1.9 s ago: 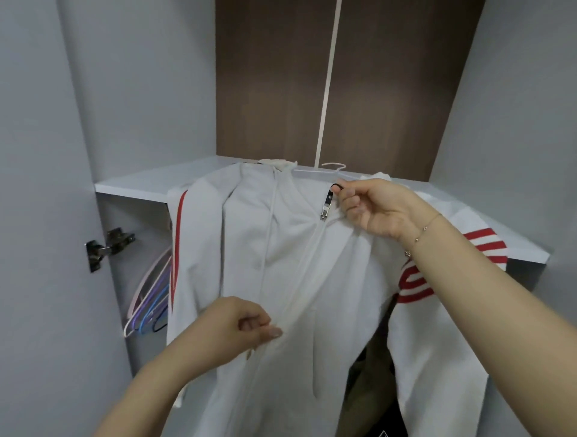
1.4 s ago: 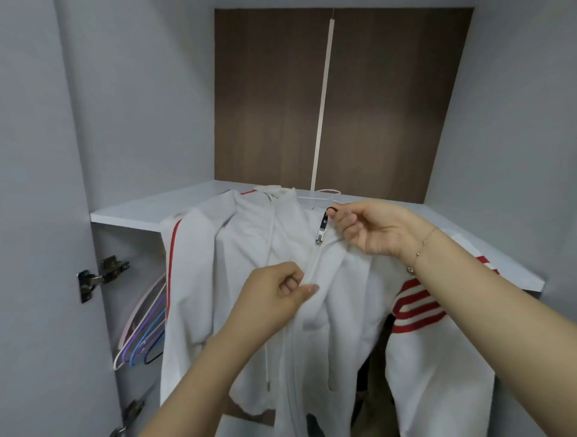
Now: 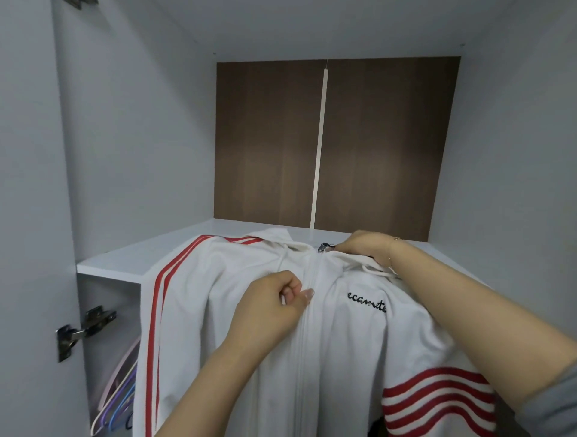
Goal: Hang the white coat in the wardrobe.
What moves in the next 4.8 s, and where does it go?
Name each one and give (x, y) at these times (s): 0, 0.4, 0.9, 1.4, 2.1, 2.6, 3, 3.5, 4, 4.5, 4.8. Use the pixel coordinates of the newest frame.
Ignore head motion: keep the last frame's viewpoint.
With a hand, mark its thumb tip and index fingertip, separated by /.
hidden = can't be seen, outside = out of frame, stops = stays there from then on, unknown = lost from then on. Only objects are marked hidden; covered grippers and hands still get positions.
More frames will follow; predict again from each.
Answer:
white coat with red stripes: (316, 342) (307, 356) outside outside outside outside outside outside outside stops
white hanger: hidden (332, 215) (321, 356) outside outside outside (402, 358) (409, 367) (398, 381) hidden hidden
left hand: (309, 289)/(295, 299) (292, 321)/(280, 333) outside outside/(216, 414) outside (305, 434)/(313, 417) (332, 433)/(335, 415) outside/(366, 431) outside unknown
right hand: (324, 251)/(343, 259) (303, 212)/(340, 238) (299, 352)/(311, 397) outside outside outside (419, 434)/outside outside outside unknown

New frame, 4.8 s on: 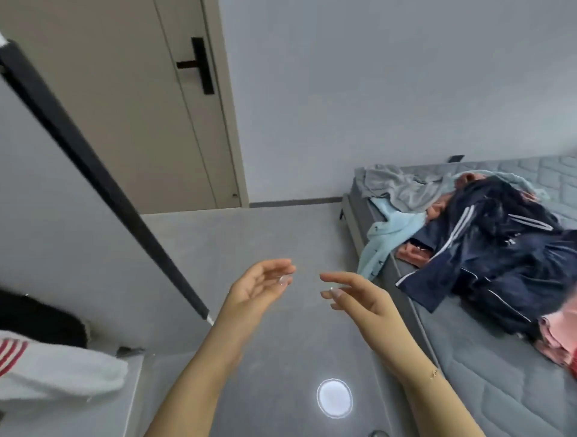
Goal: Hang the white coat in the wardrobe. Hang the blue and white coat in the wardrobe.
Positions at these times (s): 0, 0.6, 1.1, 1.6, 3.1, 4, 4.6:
left hand: (286, 280)/(292, 265) outside outside outside outside outside outside
right hand: (330, 292)/(321, 279) outside outside outside outside outside outside

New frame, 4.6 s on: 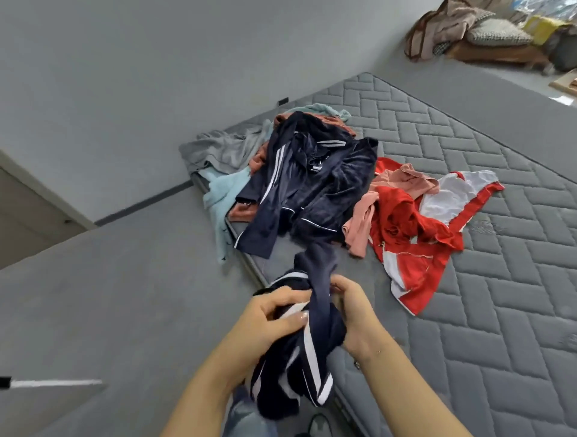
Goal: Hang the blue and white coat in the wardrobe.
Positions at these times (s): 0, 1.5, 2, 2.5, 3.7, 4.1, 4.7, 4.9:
blue and white coat: (298, 333) outside outside outside outside outside outside outside
left hand: (310, 316)/(321, 296) outside unknown
right hand: (318, 279)/(303, 286) outside outside outside outside unknown

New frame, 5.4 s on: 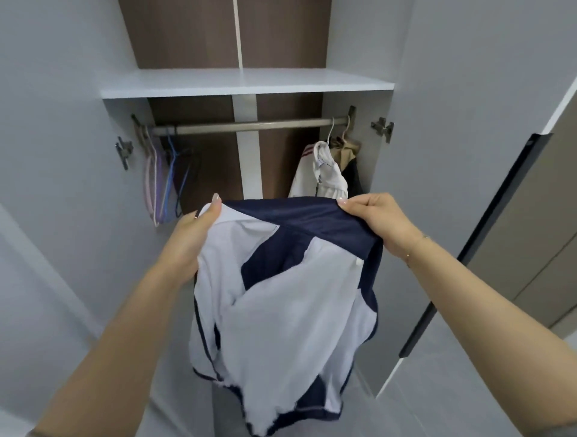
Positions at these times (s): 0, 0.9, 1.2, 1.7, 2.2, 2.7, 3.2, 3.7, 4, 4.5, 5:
blue and white coat: (284, 306) (219, 234) (203, 214) (208, 233) (207, 260) (260, 252) (298, 258) (292, 256) (271, 254) (278, 256) (291, 248)
dark purple hanger: (185, 176) (185, 176) (184, 175) (216, 183) (290, 248) (293, 288) (304, 240) (273, 187) (256, 172) (223, 215) (248, 221)
left hand: (220, 192)/(227, 215) (190, 203)/(203, 210) (181, 196)/(196, 199) (176, 213)/(188, 218) (176, 210)/(188, 222) (252, 215)/(257, 226) (297, 224)/(279, 199) (266, 184)/(269, 195) (256, 168)/(264, 181) (218, 219)/(218, 228) (238, 215)/(231, 227)
right hand: (338, 200)/(334, 213) (227, 215)/(222, 217) (172, 176)/(171, 180) (205, 163)/(218, 175) (282, 221)/(293, 229) (284, 250)/(301, 264) (302, 205)/(321, 226) (322, 219)/(316, 210) (278, 252)/(271, 244) (299, 182)/(310, 189) (300, 160)/(298, 167)

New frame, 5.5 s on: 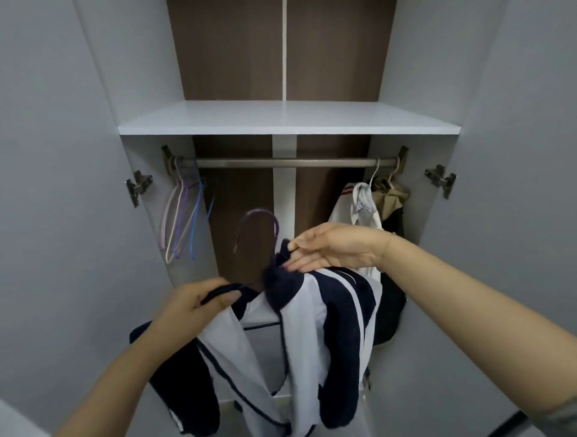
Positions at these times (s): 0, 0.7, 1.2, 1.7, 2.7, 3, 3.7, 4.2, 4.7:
blue and white coat: (279, 347) (256, 345) (253, 328) (270, 202) (298, 145) (297, 147) (307, 162) (299, 153) (304, 166)
dark purple hanger: (270, 284) (260, 268) (238, 238) (265, 87) (300, 95) (299, 99) (302, 107) stops
left hand: (237, 293)/(238, 301) (223, 276)/(217, 290) (210, 241)/(204, 262) (250, 81)/(253, 86) (279, 93)/(278, 94) (283, 98)/(280, 92) (300, 124)/(304, 114) (306, 218)/(306, 215) (310, 216)/(314, 226)
right hand: (297, 243)/(291, 253) (340, 229)/(336, 248) (297, 248)/(301, 249) (320, 107)/(322, 128) (329, 96)/(334, 97) (328, 103)/(333, 105) (347, 100)/(334, 100) (333, 215)/(325, 210) (322, 238)/(317, 246)

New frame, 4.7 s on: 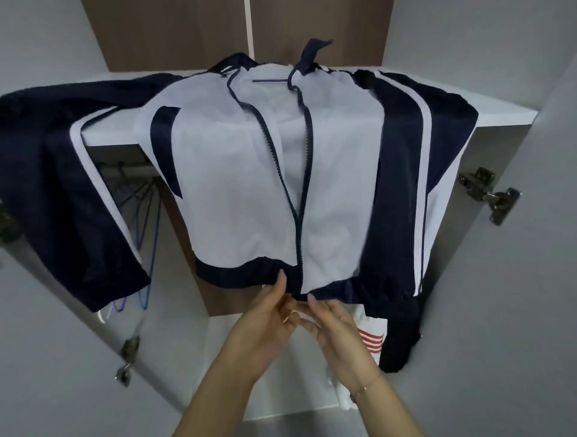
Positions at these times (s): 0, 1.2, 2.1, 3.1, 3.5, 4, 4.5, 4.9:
blue and white coat: (275, 185) (283, 195) (276, 196) (275, 201) (265, 206) (264, 199) (279, 216) (290, 216)
left hand: (287, 271)/(295, 281) (315, 291)/(319, 294) (303, 296)/(309, 294) (296, 318)/(295, 331) (272, 333)/(264, 356) (293, 251)/(276, 233) (292, 265)/(266, 280) (303, 180)/(285, 156)
right hand: (307, 298)/(302, 303) (340, 312)/(333, 316) (327, 317)/(320, 312) (309, 333)/(300, 346) (326, 220)/(320, 229) (302, 181)/(293, 197) (325, 95)/(328, 96) (312, 86)/(314, 85)

